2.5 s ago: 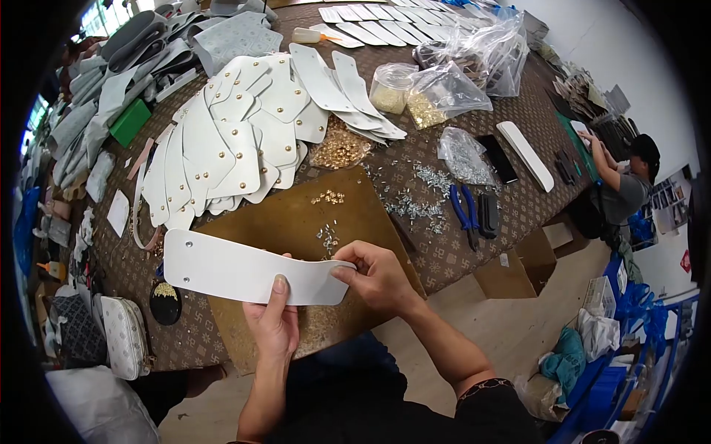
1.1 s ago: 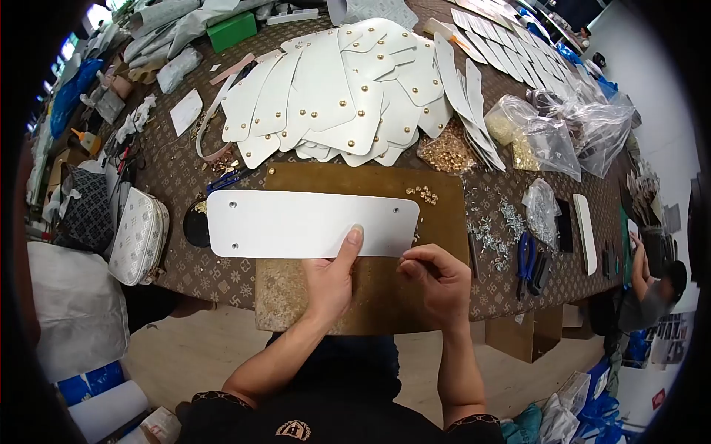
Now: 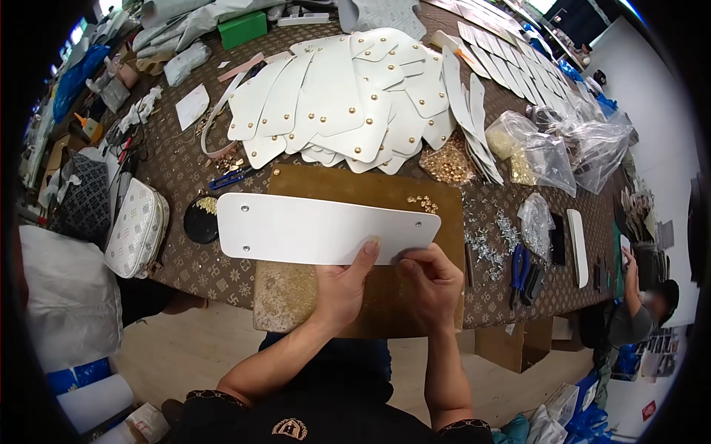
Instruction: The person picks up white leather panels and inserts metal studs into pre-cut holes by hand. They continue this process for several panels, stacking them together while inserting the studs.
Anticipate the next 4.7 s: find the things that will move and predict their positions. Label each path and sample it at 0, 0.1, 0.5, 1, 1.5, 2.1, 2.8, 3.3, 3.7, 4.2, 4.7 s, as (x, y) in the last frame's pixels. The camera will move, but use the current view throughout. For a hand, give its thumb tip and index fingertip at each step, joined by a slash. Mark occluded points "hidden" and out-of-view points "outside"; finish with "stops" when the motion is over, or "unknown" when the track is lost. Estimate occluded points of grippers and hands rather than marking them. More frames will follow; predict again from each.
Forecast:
white leather panel: (329, 231) (329, 230) (404, 144) (474, 103) stops
white leather panel: (578, 246) (578, 246) (578, 246) (578, 246) (578, 246) (554, 235) (478, 204) (343, 234) (326, 241) (322, 236) (328, 246)
white leather panel: hidden hidden hidden hidden hidden hidden hidden (340, 235) (293, 242) (303, 244) (317, 238)
left hand: (372, 243)/(367, 224) (374, 244)/(369, 223) (447, 204)/(440, 180) (390, 219)/(379, 186) (382, 223)/(379, 198) (380, 222)/(380, 203) (465, 268)/(449, 208) (372, 235)/(368, 225) (342, 227)/(343, 228) (330, 221)/(346, 230) (350, 215)/(339, 211)
right hand: (404, 261)/(405, 260) (405, 260)/(406, 258) (455, 229)/(450, 222) (467, 155)/(495, 134) (550, 180)/(560, 174) (524, 167)/(537, 151) (416, 259)/(420, 211) (358, 293)/(363, 255) (452, 258)/(459, 235) (566, 198)/(580, 194) (559, 135)/(555, 130)

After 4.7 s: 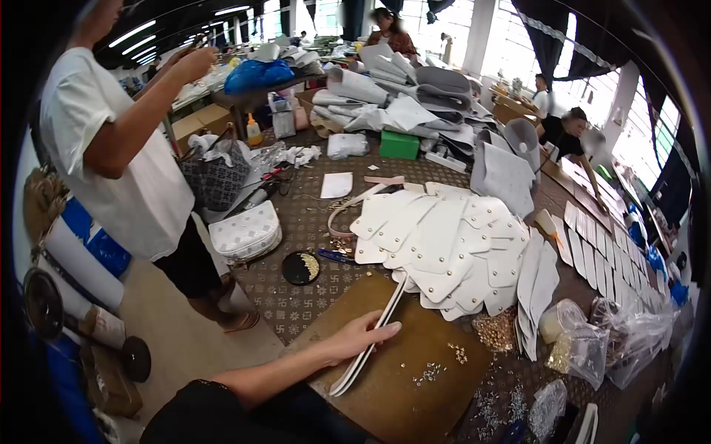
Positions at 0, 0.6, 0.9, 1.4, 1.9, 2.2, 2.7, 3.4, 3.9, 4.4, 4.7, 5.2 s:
white leather panel: (372, 339) (375, 319) (349, 329) (364, 341) (353, 333) (346, 334) (346, 345) (359, 355) (358, 355) (361, 356) (360, 355) (354, 348)
white leather panel: (367, 336) (370, 340) (355, 351) stops
bunch of white leather panels: (587, 426) (557, 425) (432, 373) (389, 335) (388, 332) (386, 333) (389, 343) (385, 354) (384, 353) (386, 353) stops
left hand: (399, 325)/(395, 322) (384, 336)/(365, 291) (369, 324)/(367, 294) (357, 325)/(365, 323) (359, 325)/(367, 324) (354, 335)/(369, 326) (350, 351)/(366, 331) (363, 355)/(374, 339) (361, 355)/(373, 339) (362, 358)/(373, 345) (363, 360)/(372, 349) (362, 351)/(369, 343)
right hand: (604, 327)/(605, 322) outside/(521, 438) (429, 415)/(397, 383) (386, 381)/(371, 364) (368, 361)/(358, 350) (370, 357)/(364, 348) (379, 357)/(379, 349) (402, 351)/(406, 345) (410, 344)/(417, 339) (420, 352)/(427, 348) (433, 378)/(436, 378) (435, 377)/(440, 372)

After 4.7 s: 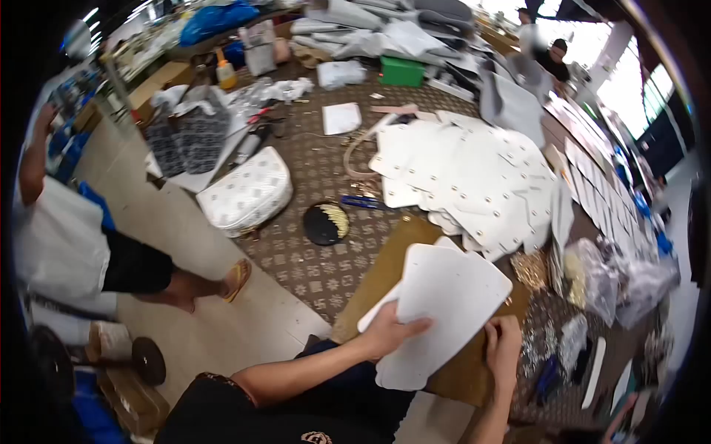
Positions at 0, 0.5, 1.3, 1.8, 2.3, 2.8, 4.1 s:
small silver metal stud: hidden hidden (513, 319) (501, 298) (502, 299) (500, 295) hidden
right hand: (492, 326)/(494, 326) (491, 325)/(495, 319) (513, 322)/(512, 322) (501, 304)/(506, 297) (502, 301)/(506, 291) (513, 300)/(509, 297) (488, 298)/(495, 292)

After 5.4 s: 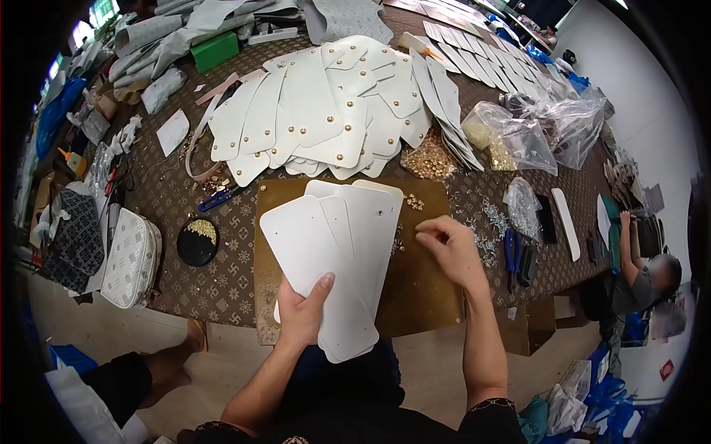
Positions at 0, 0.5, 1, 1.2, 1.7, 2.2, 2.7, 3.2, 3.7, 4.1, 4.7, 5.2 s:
white leather panel: (319, 277) (317, 277) (320, 280) (318, 283) (320, 289) (321, 288) (316, 275) (327, 282) (329, 289) (329, 288) (338, 297) (318, 283)
small silver metal stud: (379, 212) (386, 213) (385, 213) hidden hidden hidden (378, 205) (378, 214) hidden hidden hidden (371, 198)
small silver metal stud: hidden (401, 243) (399, 232) (372, 237) (363, 236) (358, 226) (354, 218) (356, 220) hidden hidden hidden (344, 213)
small silver metal stud: hidden hidden hidden hidden hidden hidden (398, 228) (416, 221) (337, 238) (340, 233) (344, 245) (315, 220)
left hand: (330, 275)/(318, 255) (325, 275)/(319, 258) (328, 277)/(325, 260) (326, 278)/(325, 262) (327, 280)/(329, 267) (329, 279)/(331, 266) (318, 270)/(321, 259) (323, 275)/(322, 256) (326, 279)/(329, 260) (329, 281)/(332, 259) (331, 284)/(334, 260) (322, 276)/(320, 262)
right hand: (422, 239)/(422, 229) (405, 243)/(405, 240) (409, 230)/(402, 227) (377, 239)/(376, 231) (365, 238)/(368, 231) (373, 226)/(385, 199) (405, 230)/(406, 223) (416, 223)/(420, 220) (343, 244)/(344, 235) (340, 238)/(344, 231) (349, 249)/(348, 237) (397, 235)/(400, 218)

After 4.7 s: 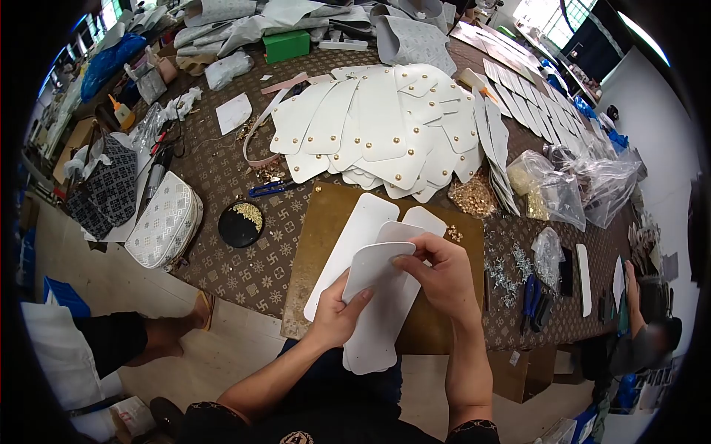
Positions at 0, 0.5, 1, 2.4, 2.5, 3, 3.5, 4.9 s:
white leather panel: (374, 305) (356, 289) (340, 272) (337, 249) (333, 248) (334, 244) (340, 242) (356, 252)
bunch of white leather panels: (403, 283) (398, 270) (372, 250) (371, 229) (368, 228) (370, 225) (382, 218) (407, 218)
small silver metal stud: hidden (422, 221) (379, 185) (373, 159) (367, 157) (370, 155) (386, 148) (434, 168)
small silver metal stud: hidden (395, 229) (357, 200) (350, 177) (344, 176) (347, 173) (361, 169) (401, 191)
small silver metal stud: (393, 259) (367, 231) (316, 207) (314, 189) (310, 188) (312, 185) (323, 185) (360, 207)
small silver metal stud: hidden hidden hidden hidden hidden (436, 276) (415, 295) hidden
left hand: (370, 292)/(376, 271) (362, 283)/(362, 270) (335, 258)/(332, 240) (332, 240)/(328, 226) (329, 239)/(326, 225) (331, 237)/(329, 222) (342, 240)/(337, 223) (362, 252)/(363, 237)
right hand: (397, 263)/(398, 251) (442, 259)/(447, 244) (447, 271)/(450, 264) (427, 280)/(427, 279) (429, 279)/(428, 279) (442, 282)/(441, 276) (413, 297)/(417, 292) (401, 289)/(410, 284)

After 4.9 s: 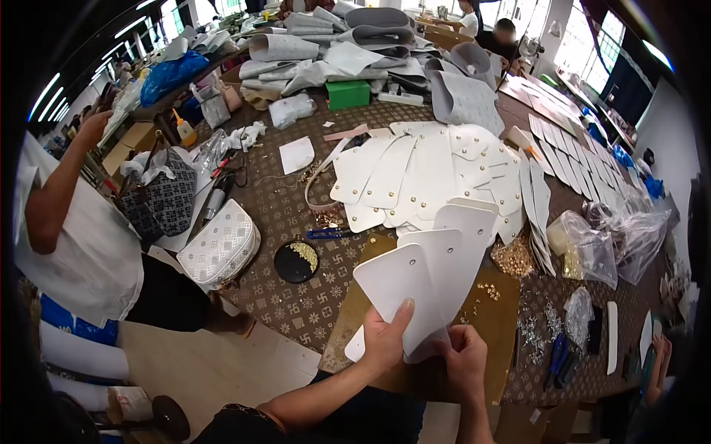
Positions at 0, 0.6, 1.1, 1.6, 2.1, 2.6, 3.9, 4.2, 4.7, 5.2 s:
white leather panel: (402, 302) (400, 299) (398, 296) (401, 302) (407, 316) (370, 315) (366, 310) (366, 317) (391, 340) (406, 358)
bunch of white leather panels: (452, 275) (450, 276) (453, 273) (469, 280) (462, 291) (417, 292) (416, 312) (414, 314) (386, 299) (386, 299)
small silver metal stud: (480, 232) (476, 220) (482, 215) (504, 227) (493, 248) (427, 234) hidden hidden hidden hidden
small silver metal stud: (450, 251) (444, 240) (449, 235) (466, 247) (461, 263) (399, 253) hidden hidden hidden hidden
small silver metal stud: (412, 262) (400, 253) (401, 250) (415, 261) (422, 273) (362, 261) (376, 246) (384, 259) (429, 299) hidden
small silver metal stud: hidden (450, 346) (449, 349) (451, 349) (441, 353) (412, 358) (394, 368) (380, 379) (374, 398) (372, 404)
left hand: (409, 302)/(411, 289) (407, 301)/(408, 286) (409, 300)/(410, 284) (415, 312)/(415, 290) (415, 314)/(418, 301) (370, 308)/(366, 291) (356, 299)/(365, 287) (359, 303)/(367, 294) (395, 334)/(401, 314) (417, 354)/(426, 330)
right hand: (438, 339)/(446, 335) (448, 344)/(452, 338) (450, 350)/(454, 346) (450, 352)/(456, 345) (442, 352)/(444, 345) (413, 359)/(415, 360) (482, 315)/(487, 309) (477, 312)/(480, 312) (473, 319)/(475, 316) (448, 324)/(450, 317)

